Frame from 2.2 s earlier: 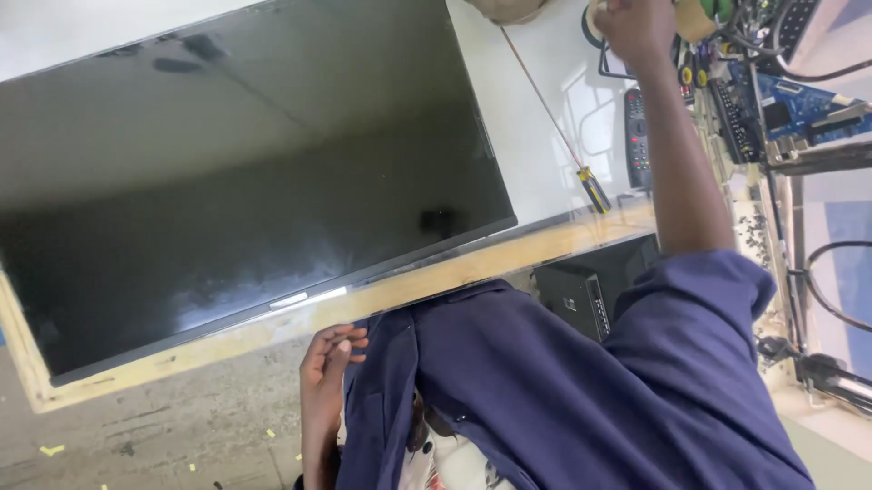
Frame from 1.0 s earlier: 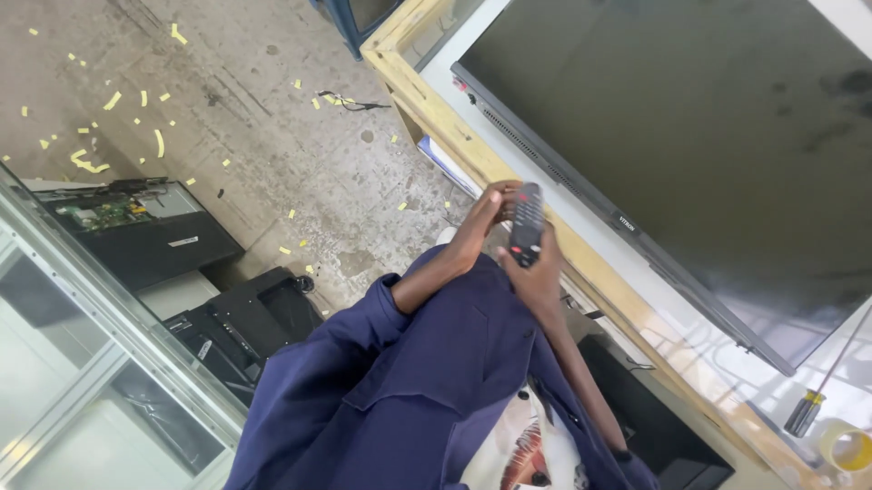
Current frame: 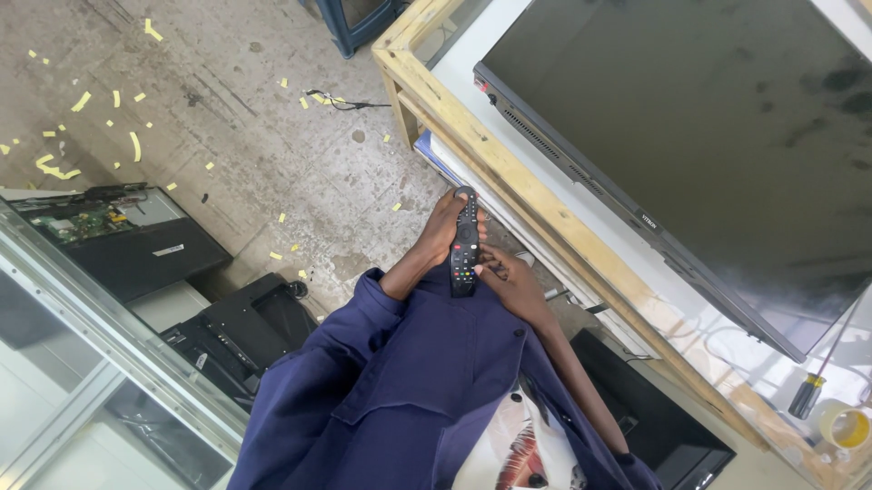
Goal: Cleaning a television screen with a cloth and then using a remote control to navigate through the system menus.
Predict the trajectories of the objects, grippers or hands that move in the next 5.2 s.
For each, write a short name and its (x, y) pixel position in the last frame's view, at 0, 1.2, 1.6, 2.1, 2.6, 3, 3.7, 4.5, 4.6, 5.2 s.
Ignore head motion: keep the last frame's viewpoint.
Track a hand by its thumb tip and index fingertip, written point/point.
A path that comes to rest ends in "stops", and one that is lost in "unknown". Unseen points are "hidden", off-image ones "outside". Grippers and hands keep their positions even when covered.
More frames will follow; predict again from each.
black remote control: (465, 242) (455, 237) (455, 237) (454, 238) (453, 237) (453, 238) (458, 236) (525, 250) (536, 250) (541, 242)
left hand: (465, 194)/(479, 196) (462, 192)/(479, 201) (460, 192)/(476, 201) (458, 194)/(473, 203) (458, 193)/(472, 203) (457, 194)/(472, 203) (468, 199)/(481, 209) (540, 231)/(548, 223) (549, 234)/(554, 232) (550, 237)/(548, 225)
right hand: (477, 269)/(478, 243) (478, 272)/(474, 247) (477, 272)/(473, 249) (477, 272)/(473, 248) (478, 271)/(474, 247) (479, 272)/(476, 248) (726, 410)/(694, 415) (596, 292)/(593, 276) (606, 291)/(603, 276) (596, 270)/(586, 256)

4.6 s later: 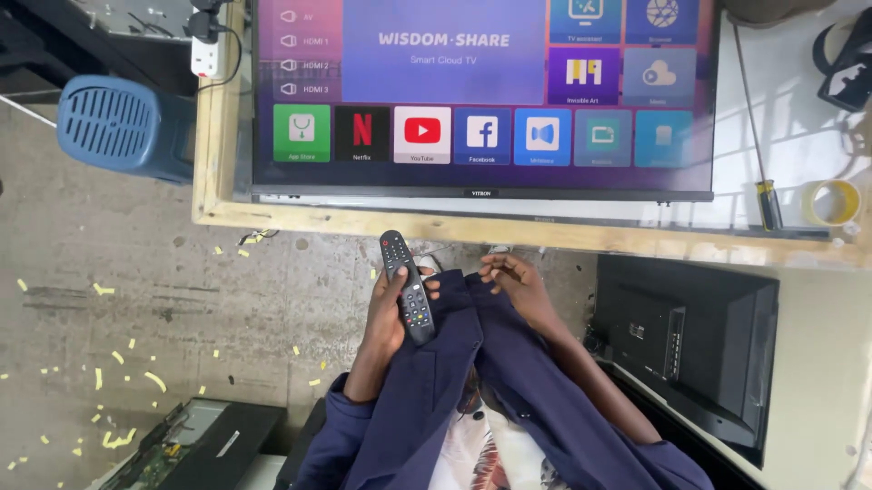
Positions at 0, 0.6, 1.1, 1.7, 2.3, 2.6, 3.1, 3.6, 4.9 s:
black remote control: (407, 287) (408, 276) (390, 276) (390, 288) (396, 292) (399, 292) (407, 287) stops
left hand: (403, 269)/(413, 260) (407, 270)/(402, 259) (381, 275)/(377, 252) (377, 282)/(382, 270) (398, 276)/(395, 271) (402, 274)/(398, 269) (411, 273)/(406, 269) (416, 280)/(410, 264) (414, 281)/(411, 269)
right hand: (493, 272)/(483, 260) (466, 265)/(453, 258) (414, 294)/(399, 264) (436, 273)/(426, 257) (434, 276)/(422, 261) (437, 273)/(424, 259) (441, 269)/(428, 257) stops

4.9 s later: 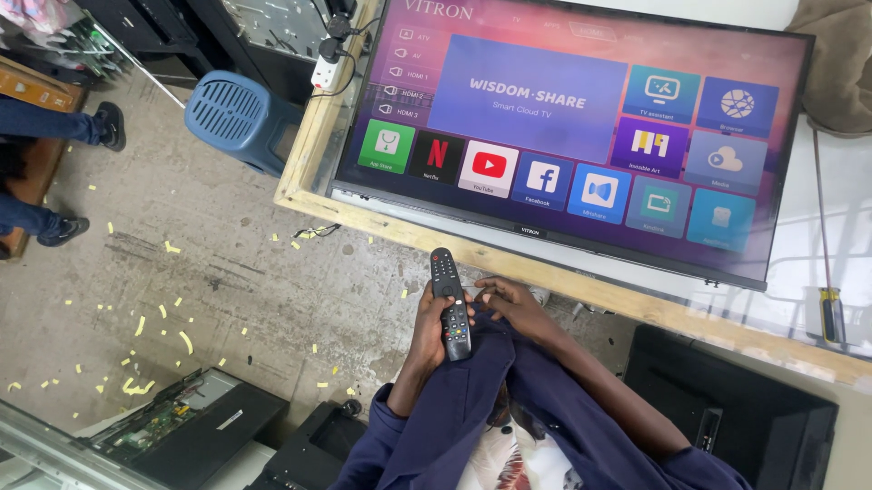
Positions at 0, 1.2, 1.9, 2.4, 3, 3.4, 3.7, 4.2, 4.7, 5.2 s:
black remote control: (451, 304) (453, 306) (414, 295) (409, 293) (413, 299) (420, 299) stops
left hand: (453, 298)/(453, 287) (456, 302)/(458, 287) (414, 289)/(409, 279) (408, 288)/(405, 278) (405, 282)/(410, 279) (410, 286)/(418, 282) (410, 288)/(416, 280) (414, 288)/(420, 283) stops
right hand: (486, 295)/(475, 283) (487, 295)/(477, 284) (488, 298)/(478, 286) (488, 297)/(478, 285) (486, 298)/(476, 287) (485, 299)/(474, 288) (483, 298)/(474, 286) (482, 299)/(472, 286) (483, 296)/(474, 285) (508, 294)/(501, 285)

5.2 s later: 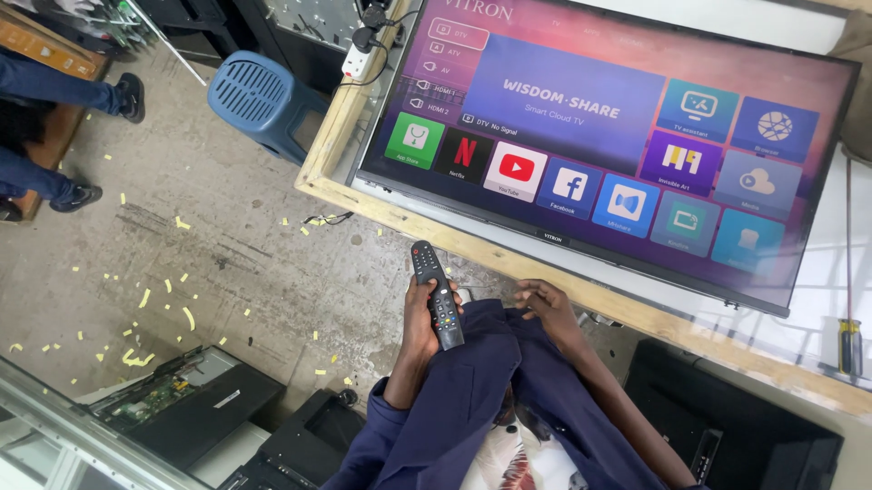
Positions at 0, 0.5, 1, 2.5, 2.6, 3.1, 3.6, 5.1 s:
black remote control: (439, 294) (432, 293) (409, 301) (410, 311) stops
left hand: (436, 283)/(439, 277) (430, 280)/(433, 276) (409, 286)/(412, 279) (401, 291)/(419, 297) (400, 288)/(424, 299) (407, 287)/(421, 294) (409, 288)/(425, 297) (405, 292)/(420, 292)
right hand: (523, 294)/(516, 285) (701, 303)/(684, 319) (707, 301)/(688, 322) (694, 295)/(684, 309) (694, 297)/(683, 310) (688, 295)/(679, 311) (696, 295)/(681, 312) (704, 294)/(684, 313)

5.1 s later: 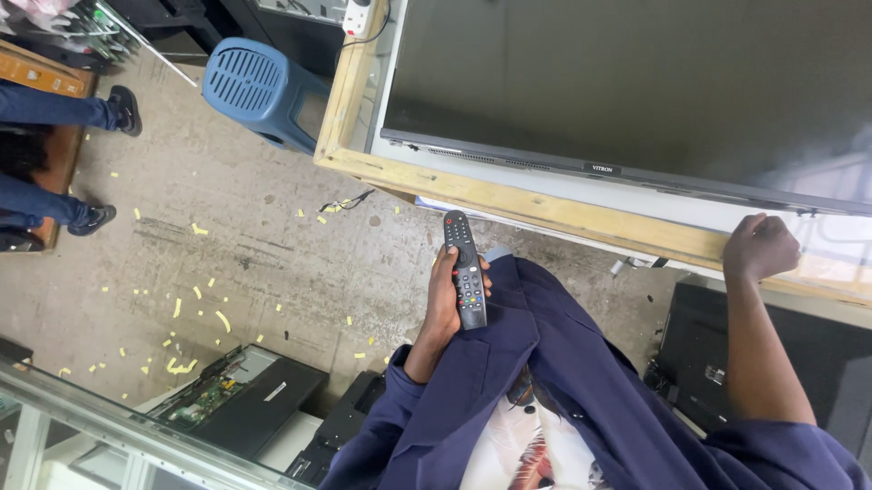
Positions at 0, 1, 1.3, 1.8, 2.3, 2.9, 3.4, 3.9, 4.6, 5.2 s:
black remote control: (465, 269) (457, 250) (457, 256) (444, 267) (443, 272) (446, 267) (447, 274) stops
left hand: (456, 250)/(470, 249) (455, 258)/(456, 233) (452, 261)/(452, 223) (429, 247)/(458, 242) (424, 253)/(451, 247) (431, 253)/(446, 237) (424, 247)/(455, 242) (426, 247)/(454, 249) (432, 247)/(456, 246) (433, 249)/(457, 244)

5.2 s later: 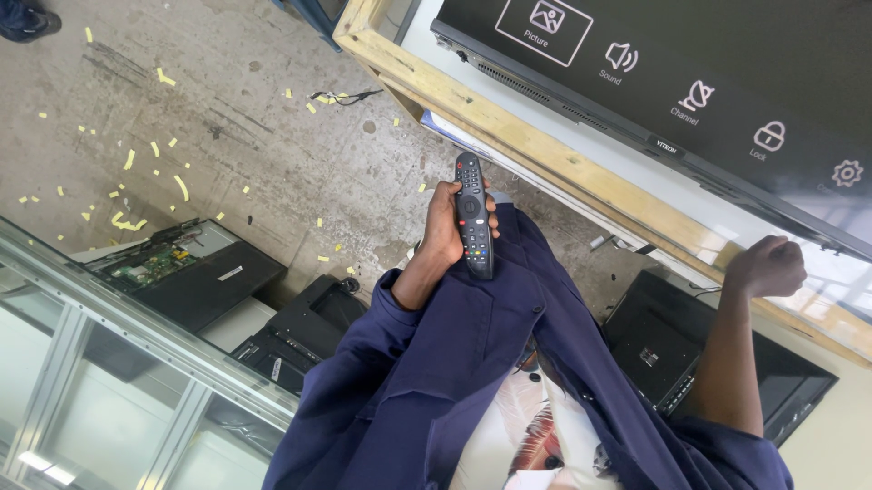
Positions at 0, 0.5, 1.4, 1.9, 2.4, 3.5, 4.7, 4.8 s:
black remote control: (473, 216) (472, 216) (482, 220) (489, 224) (488, 223) (489, 213) (491, 164) (490, 158)
left hand: (460, 185)/(488, 186) (458, 184)/(487, 186) (475, 192)/(496, 191) (484, 195)/(503, 193) (483, 194)/(503, 192) (493, 211)/(495, 195) (496, 156)/(499, 137) (494, 160)/(494, 143)
right hand: (792, 246)/(773, 256) (793, 245)/(772, 256) (795, 241)/(765, 257) (793, 242)/(762, 258) (792, 240)/(765, 257) (794, 244)/(762, 264) (783, 248)/(763, 271) (780, 254)/(764, 271)

